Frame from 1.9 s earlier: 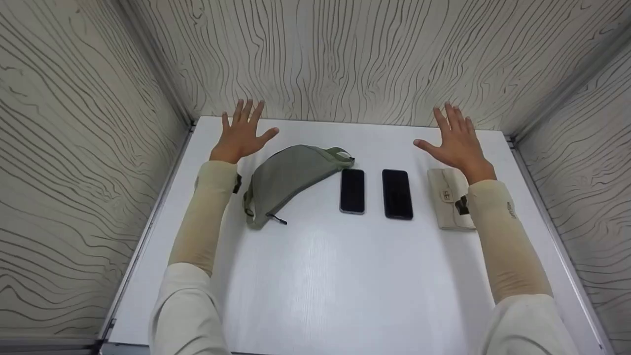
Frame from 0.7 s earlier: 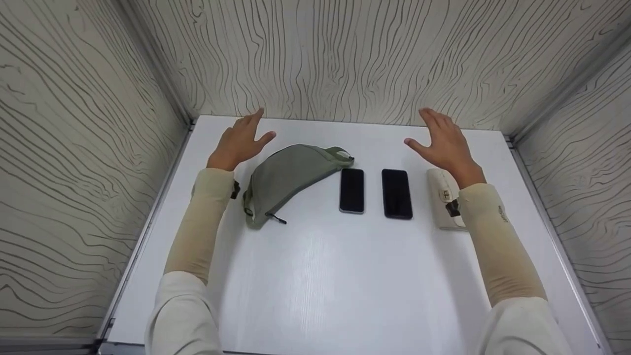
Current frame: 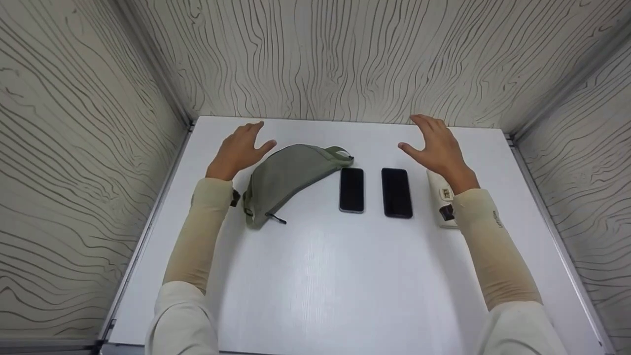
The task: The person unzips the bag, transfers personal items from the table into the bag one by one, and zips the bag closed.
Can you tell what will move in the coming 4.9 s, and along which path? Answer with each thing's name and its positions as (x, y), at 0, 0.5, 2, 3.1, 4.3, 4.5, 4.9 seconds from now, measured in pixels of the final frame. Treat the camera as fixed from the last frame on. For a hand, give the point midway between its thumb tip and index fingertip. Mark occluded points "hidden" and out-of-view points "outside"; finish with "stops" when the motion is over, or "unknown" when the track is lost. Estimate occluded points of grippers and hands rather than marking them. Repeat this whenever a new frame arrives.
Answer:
left hand: (276, 142) (276, 146) (274, 156) (271, 169) (262, 183) (262, 185) (262, 190)
right hand: (413, 140) (408, 144) (376, 152) (352, 163) (324, 188) (322, 190) (318, 194)

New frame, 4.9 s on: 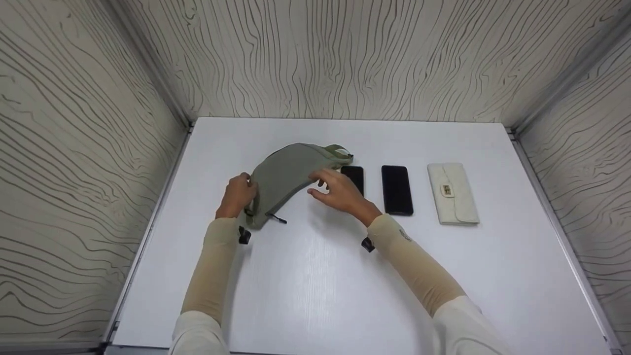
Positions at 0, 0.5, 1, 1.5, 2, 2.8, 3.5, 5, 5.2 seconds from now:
left hand: (261, 190) (262, 196) (263, 197) (264, 198) (264, 200) (266, 200) (269, 199) (271, 203) (270, 204)
right hand: (317, 193) (309, 201) (305, 206) (300, 213) (295, 219) (287, 226) (284, 226) (292, 221) (293, 219)

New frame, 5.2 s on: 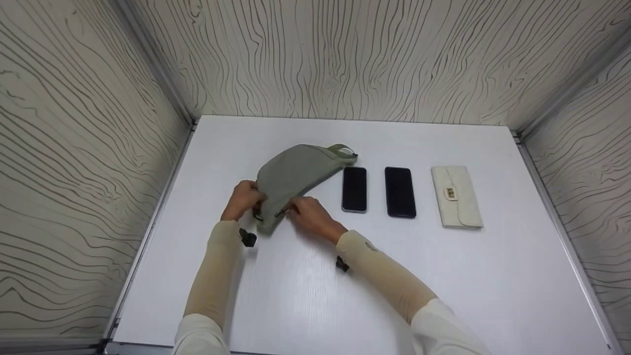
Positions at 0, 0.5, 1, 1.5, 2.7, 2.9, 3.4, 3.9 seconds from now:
right hand: (295, 219) (295, 220) (298, 216) (300, 214) (304, 208) (307, 208) (310, 206) (313, 204)

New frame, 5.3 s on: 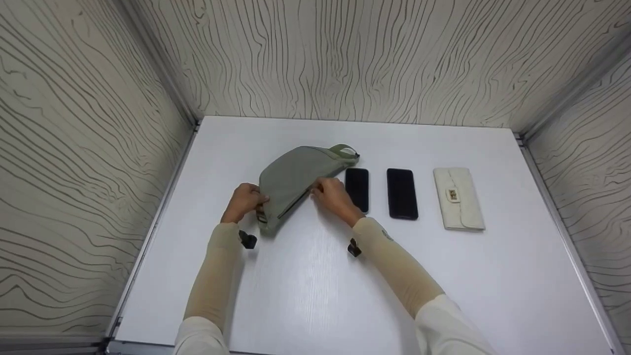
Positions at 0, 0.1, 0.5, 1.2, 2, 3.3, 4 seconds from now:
right hand: (321, 199) (321, 198) (323, 196) (328, 193) (333, 190) (339, 187) (344, 183)

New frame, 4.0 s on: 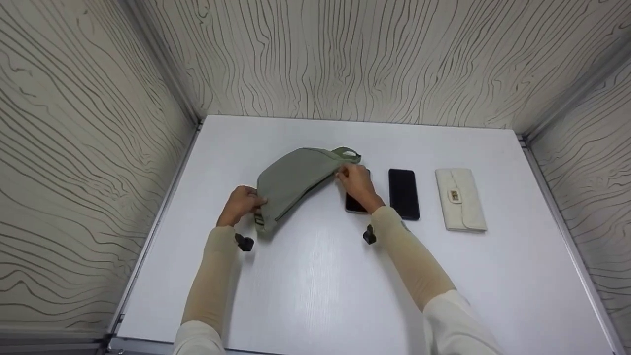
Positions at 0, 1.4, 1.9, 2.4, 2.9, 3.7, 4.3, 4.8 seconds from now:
right hand: (346, 183) (352, 179) (357, 176) stops

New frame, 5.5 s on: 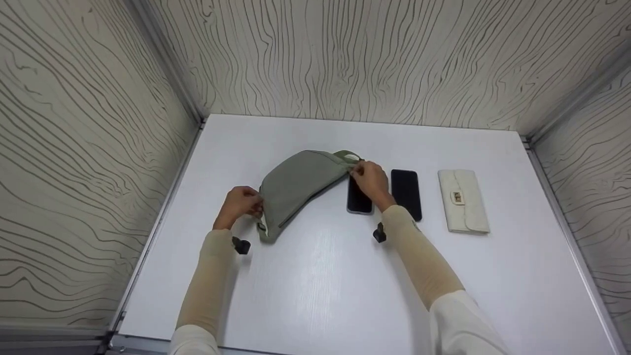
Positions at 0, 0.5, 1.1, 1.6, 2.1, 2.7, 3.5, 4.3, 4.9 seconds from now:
left hand: (269, 206) (271, 203) (275, 199) (281, 197) (287, 194) (295, 194) (306, 199) (307, 207) (309, 207)
right hand: (360, 181) (362, 182) (359, 182) (352, 188) (344, 193) (338, 199) (330, 203) (324, 209) (323, 209)

